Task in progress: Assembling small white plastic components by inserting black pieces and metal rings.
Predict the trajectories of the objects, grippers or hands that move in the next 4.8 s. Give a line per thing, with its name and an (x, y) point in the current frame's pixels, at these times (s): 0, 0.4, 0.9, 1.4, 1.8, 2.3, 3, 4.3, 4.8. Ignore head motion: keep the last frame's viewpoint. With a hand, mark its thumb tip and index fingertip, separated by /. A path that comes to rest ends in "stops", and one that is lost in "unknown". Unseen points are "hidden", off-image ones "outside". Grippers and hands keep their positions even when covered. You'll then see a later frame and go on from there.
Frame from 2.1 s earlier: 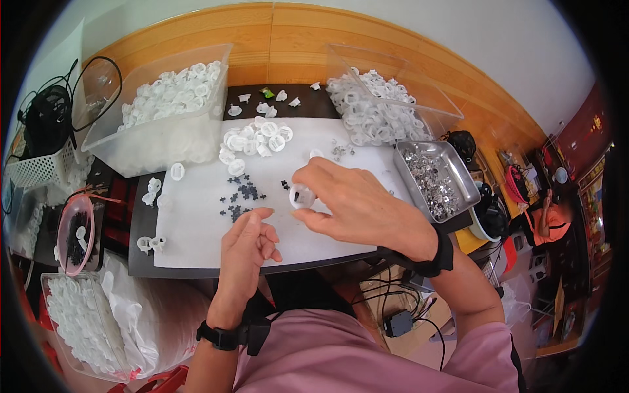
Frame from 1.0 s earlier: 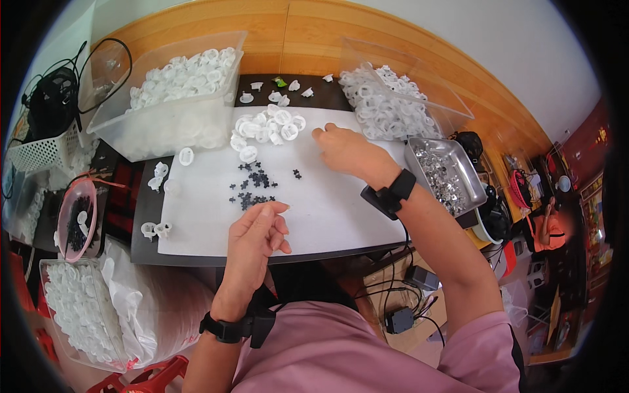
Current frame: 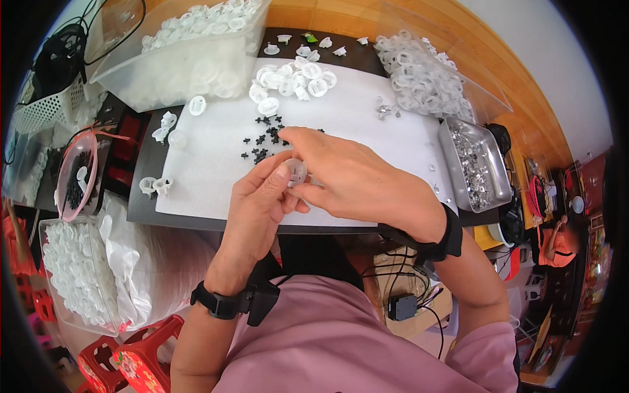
right hand: (304, 183)/(305, 157) (305, 170)/(311, 167) (301, 166)/(314, 178) (302, 171)/(314, 181) (404, 120)/(393, 113) (394, 117)/(389, 113) (321, 169)/(322, 171) (321, 192)/(314, 187) (303, 179)/(299, 180)

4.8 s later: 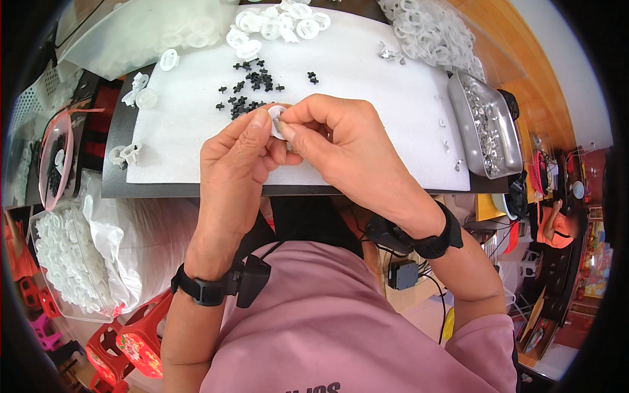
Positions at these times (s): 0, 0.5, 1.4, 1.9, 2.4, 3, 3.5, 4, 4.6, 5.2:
white round plastic housing: (277, 122) (277, 121) (270, 122) (269, 124) (270, 120) (239, 115) (238, 115) (244, 113) (249, 112) (256, 115)
small metal clip: hidden hidden (269, 124) (268, 126) (267, 123) (239, 117) (239, 116) (244, 115) (249, 114) (256, 118)
small black cross-shaped piece: hidden hidden hidden hidden hidden hidden (284, 110) (294, 113) (308, 116) hidden
left hand: (262, 114)/(287, 110) (265, 114)/(285, 105) (245, 109)/(276, 104) (242, 114)/(276, 106) (245, 108)/(278, 102) (214, 114)/(247, 97) (211, 112)/(246, 97) (216, 112)/(251, 95) (221, 107)/(257, 96) (227, 105)/(264, 103)
right hand: (289, 130)/(285, 131) (288, 121)/(291, 129) (293, 119)/(289, 123) (287, 131)/(291, 131) (270, 125)/(282, 125) (312, 96)/(300, 83) (307, 111)/(295, 104) (315, 109)/(321, 111) (320, 120)/(316, 115) (320, 116)/(316, 114)

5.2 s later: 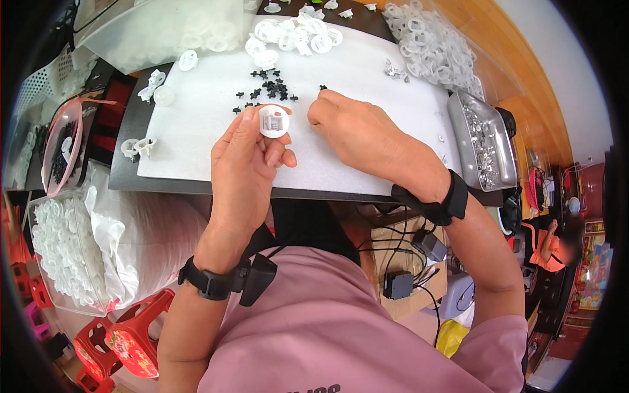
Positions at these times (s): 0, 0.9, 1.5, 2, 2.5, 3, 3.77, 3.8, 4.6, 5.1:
white round plastic housing: (273, 121) (287, 136) (285, 136) (285, 130) (286, 126) (290, 133) (292, 130) (293, 130) (290, 126) (290, 125)
small metal clip: (273, 124) (286, 137) hidden hidden hidden hidden hidden hidden (290, 130) hidden
left hand: (247, 109)/(281, 110) (269, 99)/(292, 136) (261, 102)/(286, 134) (260, 108)/(291, 121) (265, 107)/(289, 129) (271, 114)/(296, 130) (272, 108)/(300, 130) (272, 108)/(300, 130) (268, 109)/(303, 118) (273, 114)/(301, 115)
right hand: (330, 127)/(326, 125) (293, 116)/(301, 115) (296, 127)/(288, 118) (279, 115)/(287, 114) (290, 114)/(293, 110) (286, 118)/(297, 114) (295, 121)/(299, 127) (292, 120)/(298, 127) (295, 113)/(288, 120) (291, 128)/(298, 129)

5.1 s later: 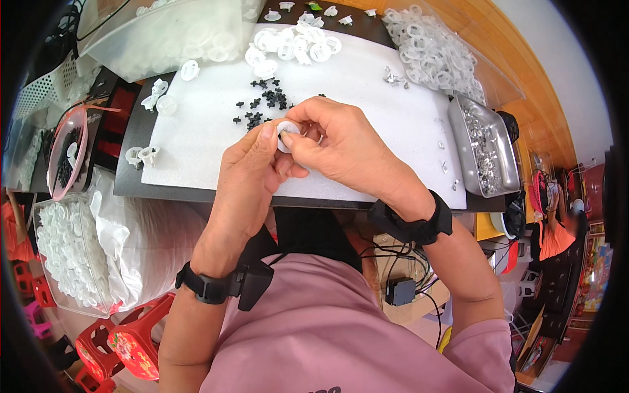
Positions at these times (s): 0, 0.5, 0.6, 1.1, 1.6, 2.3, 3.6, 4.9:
white round plastic housing: (287, 135) (284, 134) (284, 134) (285, 140) (286, 143) (284, 137) (280, 146) hidden
left hand: (270, 124)/(298, 124) (263, 128)/(290, 121) (263, 127)/(290, 121) (261, 121)/(294, 131) (264, 123)/(294, 140) (270, 123)/(300, 125) (265, 123)/(297, 135) (281, 138)/(301, 134)
right hand: (288, 138)/(295, 139) (287, 141)/(294, 131) (287, 141)/(294, 131) (294, 129)/(294, 128) (290, 138)/(291, 136) (288, 139)/(286, 136) (276, 130)/(283, 139) (334, 51)/(330, 42)

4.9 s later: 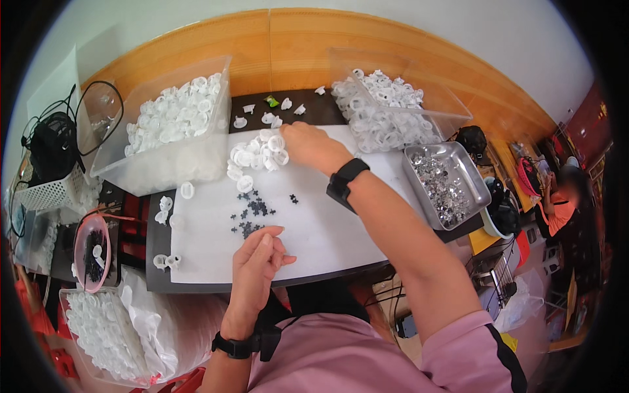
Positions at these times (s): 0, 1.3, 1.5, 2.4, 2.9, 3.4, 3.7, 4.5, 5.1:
left hand: (267, 237)/(281, 229) (254, 231)/(277, 225) (253, 231)/(275, 227) (255, 234)/(270, 227) (255, 234)/(271, 222) (253, 233)/(275, 228) (247, 232)/(272, 227) stops
right hand: (294, 145)/(289, 136) (274, 222)/(284, 231) (277, 227)/(282, 233) (280, 238)/(292, 243) (272, 233)/(286, 247) (354, 158)/(353, 159) (366, 155)/(355, 142) (365, 162)/(358, 154) (363, 167)/(363, 166)

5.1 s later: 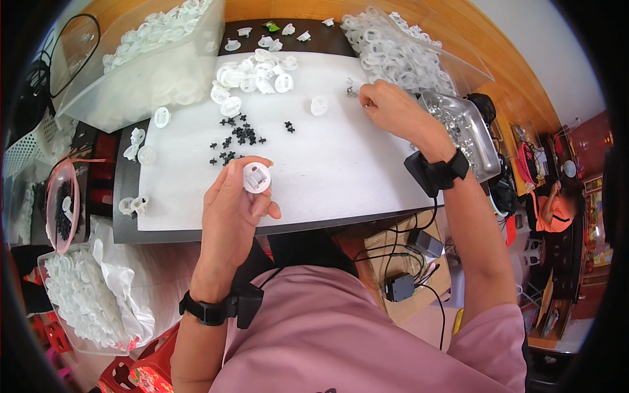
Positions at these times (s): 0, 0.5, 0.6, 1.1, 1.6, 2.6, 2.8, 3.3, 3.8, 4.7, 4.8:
small metal clip: hidden (347, 130) (347, 130) (342, 128) (261, 184) (259, 182) (261, 181) hidden hidden (250, 180) (253, 181)
left hand: (233, 162)/(267, 163) (232, 161)/(268, 167) (231, 161)/(267, 167) (230, 162)/(263, 165) (234, 160)/(267, 167) (239, 158)/(270, 165) (242, 160)/(269, 165) (244, 163)/(264, 164) (235, 159)/(267, 162) (231, 175)/(259, 165) (231, 175)/(259, 168)
right hand: (373, 106)/(373, 105) (369, 122)/(358, 115) (368, 124)/(363, 120) (352, 129)/(355, 128) (275, 176)/(280, 179) (291, 192)/(276, 186) (279, 184)/(277, 189) (271, 180)/(273, 183) (269, 180)/(271, 188) (298, 130)/(291, 127) (296, 130)/(284, 125)

